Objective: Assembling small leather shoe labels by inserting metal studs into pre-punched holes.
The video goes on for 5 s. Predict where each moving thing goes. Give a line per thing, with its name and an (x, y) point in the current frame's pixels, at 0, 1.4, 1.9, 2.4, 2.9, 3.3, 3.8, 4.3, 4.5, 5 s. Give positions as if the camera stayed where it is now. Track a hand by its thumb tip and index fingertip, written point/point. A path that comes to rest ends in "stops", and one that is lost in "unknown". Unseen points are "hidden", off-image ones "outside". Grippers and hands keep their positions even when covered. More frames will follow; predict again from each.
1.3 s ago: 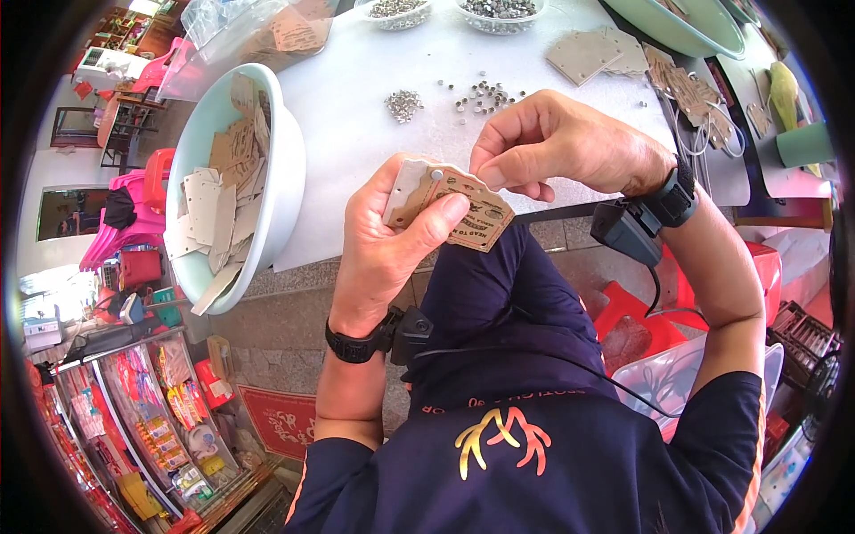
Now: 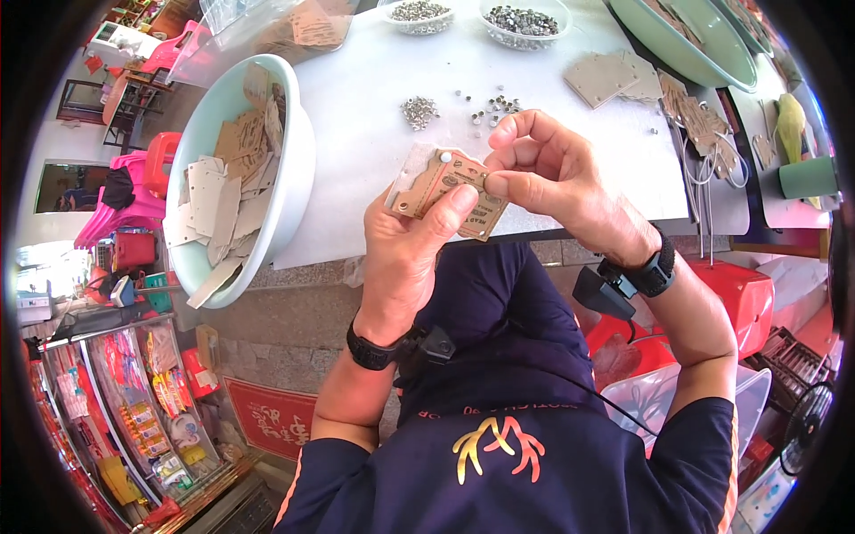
brown printed leather label with pale backing: (448, 191) (397, 206) (398, 205) (400, 205) (430, 194) (439, 192) (442, 193) (449, 194) (453, 188) (452, 173)
left hand: (465, 194)/(464, 160) (410, 200)/(407, 177) (412, 199)/(411, 174) (415, 198)/(413, 174) (450, 189)/(446, 161) (469, 188)/(463, 161) (475, 191)/(467, 168) (484, 194)/(470, 174) (487, 190)/(476, 163) (478, 173)/(473, 145)
right hand: (496, 182)/(486, 151) (554, 108)/(553, 106) (558, 120)/(559, 113) (558, 120)/(559, 113) (497, 187)/(499, 175) (492, 188)/(499, 175) (495, 186)/(498, 166) (502, 192)/(505, 171) (503, 184)/(505, 166) (496, 157)/(487, 162)

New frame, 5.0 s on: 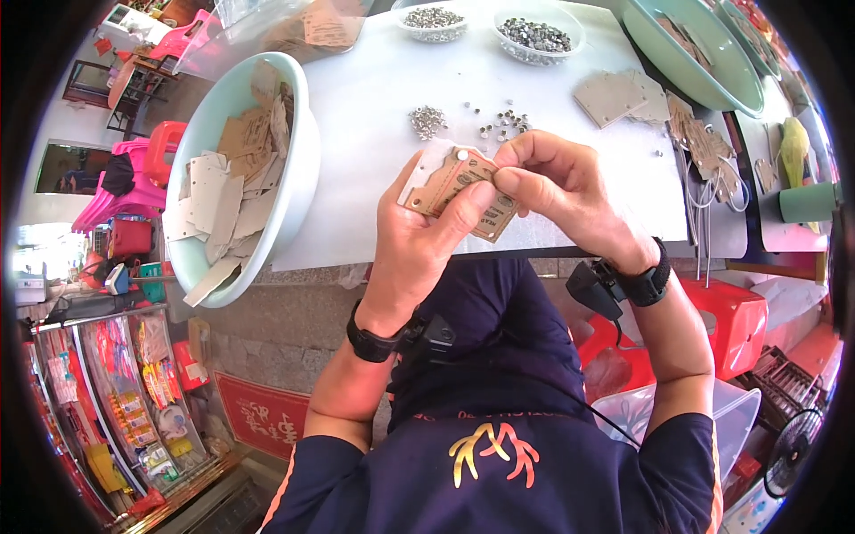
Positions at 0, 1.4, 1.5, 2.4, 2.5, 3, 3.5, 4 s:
brown printed leather label with pale backing: (458, 188) (410, 179) (410, 183) (380, 207) (380, 208) (380, 205) (402, 194) (411, 196)
small silver stud cap: hidden (432, 153) (431, 154) (396, 184) (397, 185) (397, 181) (419, 169) (436, 175)
left hand: (484, 189)/(480, 161) (433, 186)/(426, 152) (435, 188)/(427, 155) (406, 218)/(398, 186) (407, 219)/(398, 187) (406, 216)/(399, 183) (427, 210)/(422, 174) (439, 213)/(432, 173)
right hand: (503, 175)/(493, 178) (475, 205)/(462, 204) (474, 206)/(464, 205) (457, 118)/(469, 112) (452, 123)/(467, 114) (463, 141)/(468, 138) (461, 201)/(458, 212) (479, 204)/(470, 212)

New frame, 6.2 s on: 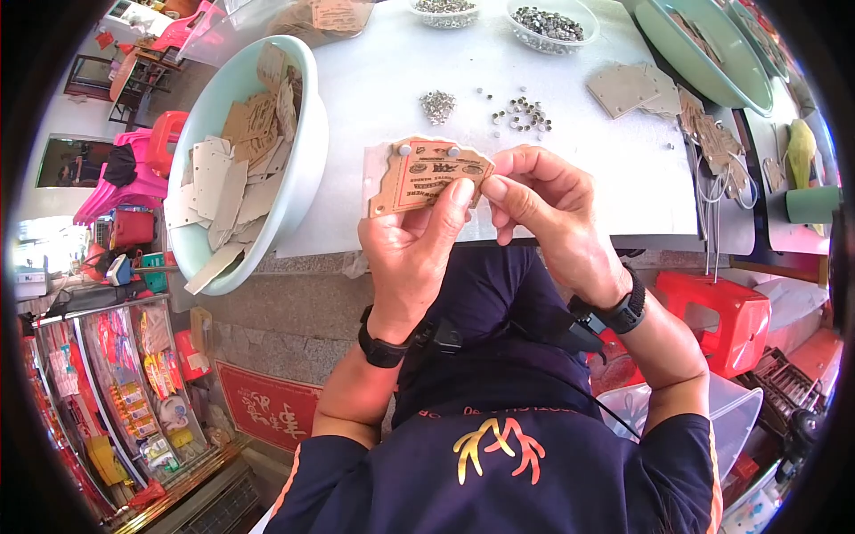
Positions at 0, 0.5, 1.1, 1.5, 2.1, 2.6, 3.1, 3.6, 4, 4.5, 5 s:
brown printed leather label with pale backing: (426, 175) (421, 171) (394, 173) (393, 189) (394, 185) (426, 168) (440, 159) (445, 163) (446, 169) (449, 177) (455, 180)
small silver stud cap: (453, 152) (444, 150) (410, 150) (413, 168) (416, 162) (450, 145) (465, 135) (473, 139) (479, 144) (482, 150) (489, 156)
left hand: (462, 189)/(451, 151) (451, 182)/(438, 148) (428, 190)/(403, 146) (417, 201)/(406, 165) (419, 197)/(416, 166) (456, 186)/(443, 144) (473, 175)/(454, 131) (480, 179)/(461, 136) (482, 181)/(469, 140) (481, 183)/(460, 140) (495, 192)/(481, 152)
right hand: (495, 183)/(484, 173) (494, 175)/(480, 174) (541, 122)/(539, 118) (524, 134)/(526, 130) (513, 138)/(513, 129) (533, 162)/(515, 176) (528, 177)/(516, 186) (510, 185)/(512, 178) (507, 183)/(508, 178) (506, 179)/(500, 169) (513, 190)/(511, 180)

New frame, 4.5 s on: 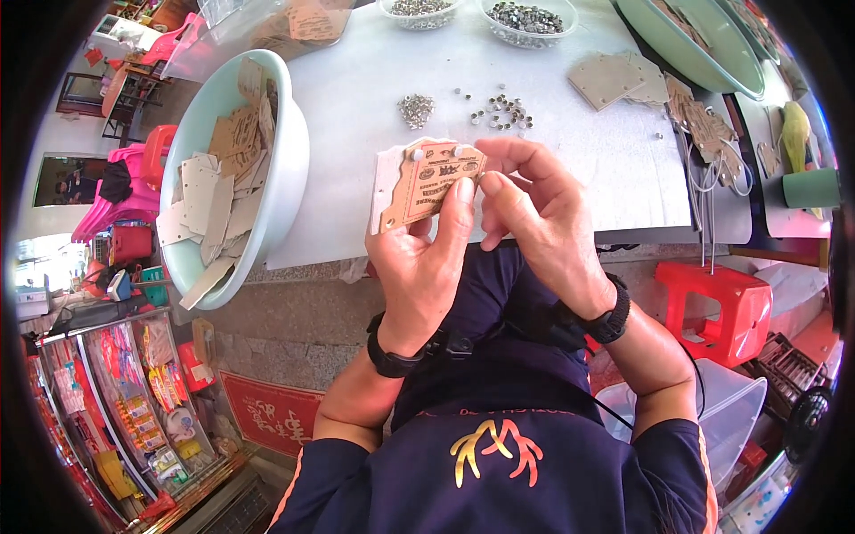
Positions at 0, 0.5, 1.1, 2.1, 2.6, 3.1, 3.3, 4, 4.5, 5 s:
left hand: (460, 186)/(437, 144) (474, 194)/(458, 155) (472, 188)/(463, 152) (463, 193)/(448, 156) (462, 193)/(445, 157) (465, 195)/(442, 155) (469, 198)/(447, 156) (470, 200)/(454, 160) (473, 199)/(453, 159) (479, 200)/(457, 160)
right hand: (486, 180)/(480, 170) (493, 191)/(492, 181) (496, 170)/(490, 168) (491, 175)/(481, 173) (488, 184)/(488, 165) (492, 189)/(494, 182) (498, 186)/(499, 181) stops

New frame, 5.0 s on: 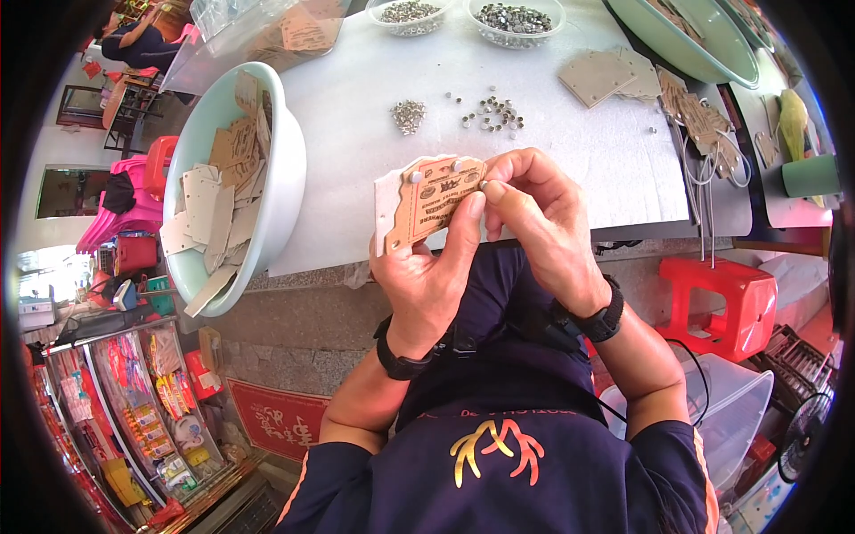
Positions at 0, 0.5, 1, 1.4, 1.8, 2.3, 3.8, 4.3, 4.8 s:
small silver stud cap: (458, 166) (462, 172) (461, 178) (472, 179) (472, 179) (469, 184) hidden hidden hidden
pale gray backing piece: (594, 77) (594, 77) (594, 77) (594, 77) (594, 77) (594, 77) (592, 78) (609, 65) (597, 74)
left hand: (469, 202)/(446, 163) (468, 201)/(451, 167) (471, 211)/(460, 171) (483, 206)/(477, 172) (483, 207)/(474, 174) (484, 211)/(465, 174) (453, 189)/(464, 179) (471, 194)/(478, 184) (436, 227)/(439, 210)
right hand: (490, 187)/(489, 184) (486, 200)/(483, 178) (493, 206)/(495, 191) (501, 201)/(502, 191) (501, 207)/(506, 197) (510, 217)/(510, 202) (616, 89)/(610, 58) (635, 80)/(634, 67) (628, 95)/(624, 74)

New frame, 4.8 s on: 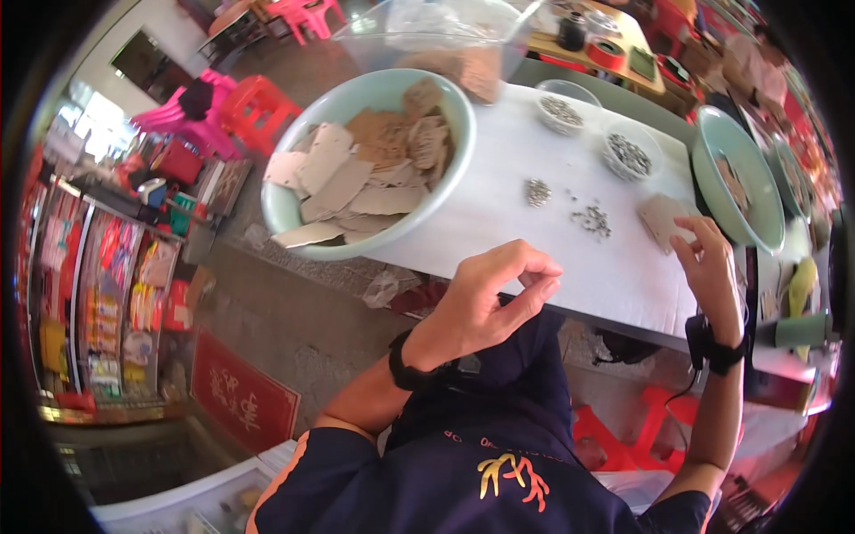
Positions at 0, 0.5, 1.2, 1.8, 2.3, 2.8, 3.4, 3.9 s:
bunch of brown leather labels: (390, 136) (390, 136) (390, 136) (394, 135) (397, 130) (402, 130) (396, 119) (391, 88)
left hand: (542, 281)/(551, 271) (363, 259)/(358, 237) (378, 263)/(367, 242) (374, 277)/(367, 266) (374, 291)/(372, 285) (369, 289)/(368, 285) stops
right hand: (677, 241)/(680, 226) (479, 137)/(476, 115) (420, 135)/(438, 116) (412, 150)/(398, 116) (415, 157)/(397, 95) (407, 161)/(431, 113) (396, 122)/(408, 123) (407, 81)/(410, 88)

